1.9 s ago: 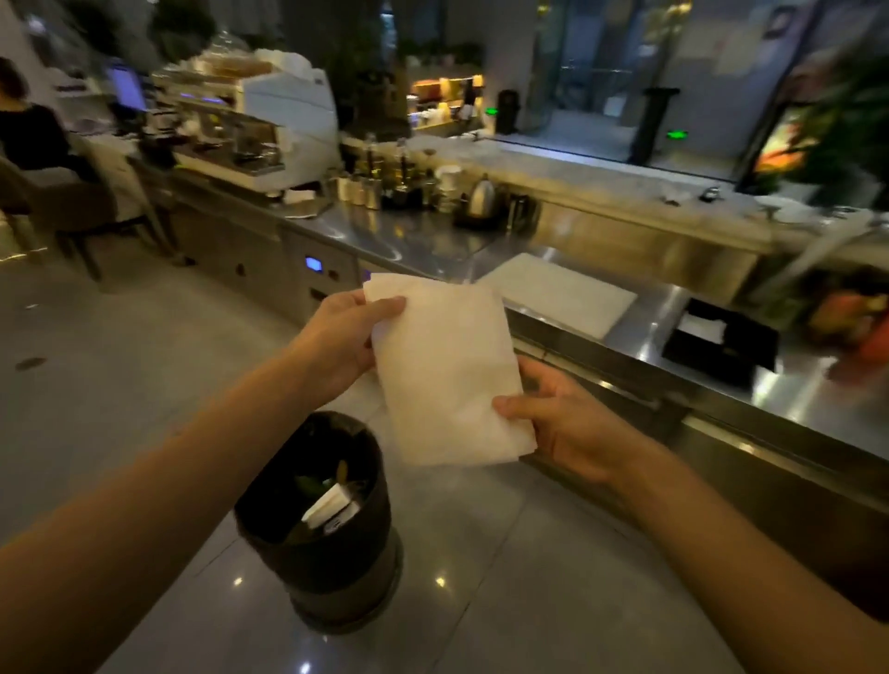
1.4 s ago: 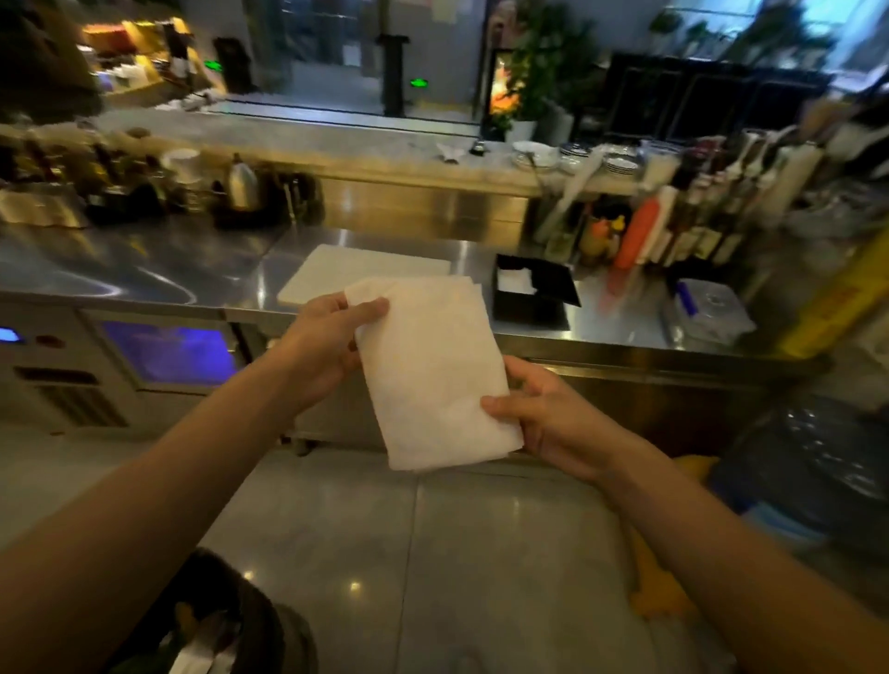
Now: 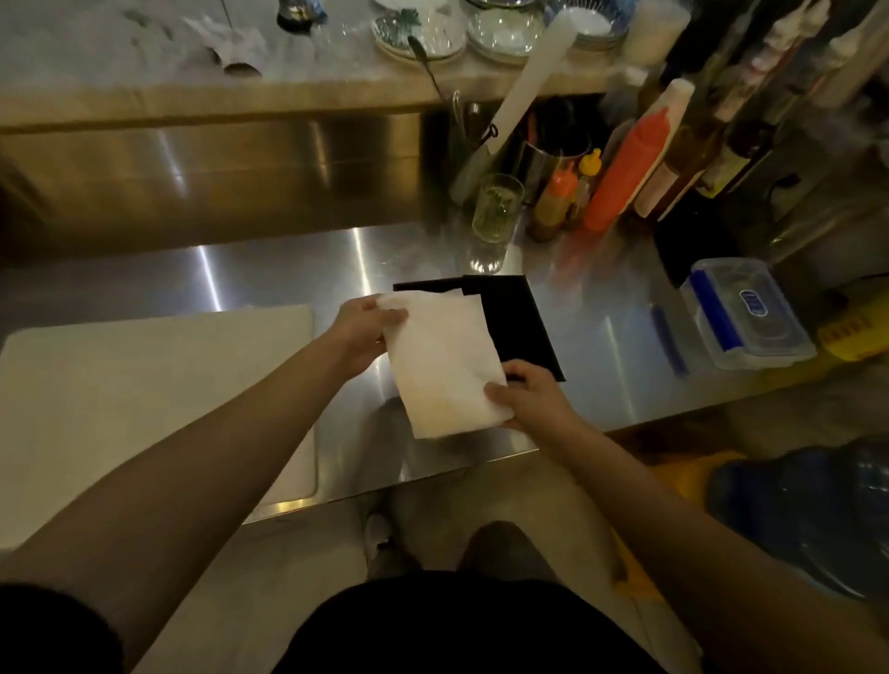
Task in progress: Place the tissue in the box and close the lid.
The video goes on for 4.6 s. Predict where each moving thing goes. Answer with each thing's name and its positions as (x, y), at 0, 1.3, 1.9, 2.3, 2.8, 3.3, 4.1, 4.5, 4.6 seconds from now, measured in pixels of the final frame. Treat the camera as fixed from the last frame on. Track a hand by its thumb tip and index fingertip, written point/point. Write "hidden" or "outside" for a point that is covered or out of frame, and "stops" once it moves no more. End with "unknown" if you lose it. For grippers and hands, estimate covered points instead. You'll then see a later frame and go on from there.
stack of white tissues: (444, 361) (441, 329) (444, 330) (440, 331) (439, 340) stops
black tissue box with hinged lid: (489, 320) (489, 320) (489, 320) (489, 320) (489, 320) (467, 337) (473, 332) (461, 335) (454, 337)
left hand: (406, 317)/(403, 306) (405, 285)/(414, 271) (433, 296)/(433, 274) (473, 326)/(456, 297) (470, 339)/(456, 306) (469, 343)/(456, 312) (432, 325)/(414, 306) (375, 331)/(411, 341) (368, 332)/(407, 344)
right hand: (489, 387)/(490, 377) (471, 356)/(485, 338) (468, 358)/(485, 333) (479, 344)/(496, 326) (529, 330)/(540, 319) (536, 330)/(538, 322) (558, 303)/(539, 307) (520, 305)/(504, 315) (508, 308)/(495, 318)

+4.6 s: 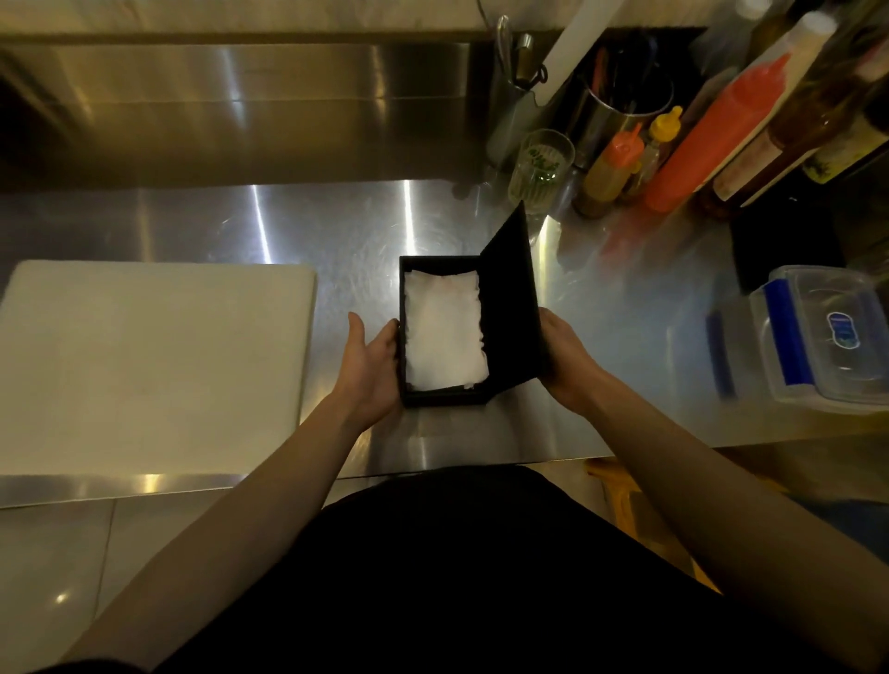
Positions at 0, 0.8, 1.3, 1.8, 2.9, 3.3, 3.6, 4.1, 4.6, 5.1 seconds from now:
black tissue box with hinged lid: (458, 327) (443, 328) (445, 313) (432, 255) (447, 333) (443, 337) stops
left hand: (358, 313)/(407, 326) (363, 312)/(422, 324) (376, 289)/(406, 303) (354, 235)/(393, 249) (416, 346)/(405, 306) (415, 365)/(397, 318) stops
right hand: (522, 306)/(507, 313) (463, 341)/(486, 325) (478, 313)/(479, 307) (511, 243)/(493, 250) (481, 333)/(490, 305) (473, 351)/(483, 310) (466, 352)/(474, 318) (437, 352)/(444, 318) (446, 337)/(454, 345) (439, 347)/(448, 316)

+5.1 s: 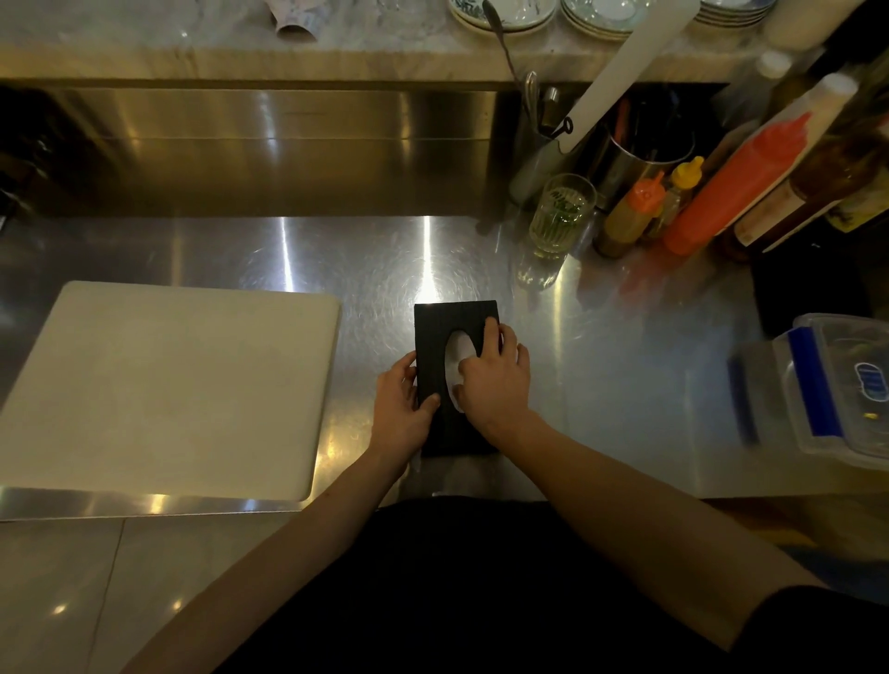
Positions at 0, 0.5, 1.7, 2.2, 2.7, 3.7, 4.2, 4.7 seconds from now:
right hand: (458, 381)/(468, 351) (455, 382)/(471, 356) (463, 364)/(461, 364) (468, 357)/(466, 356) (457, 378)/(456, 356) (466, 345)/(463, 341) (462, 359)/(466, 341) (468, 364)/(491, 335)

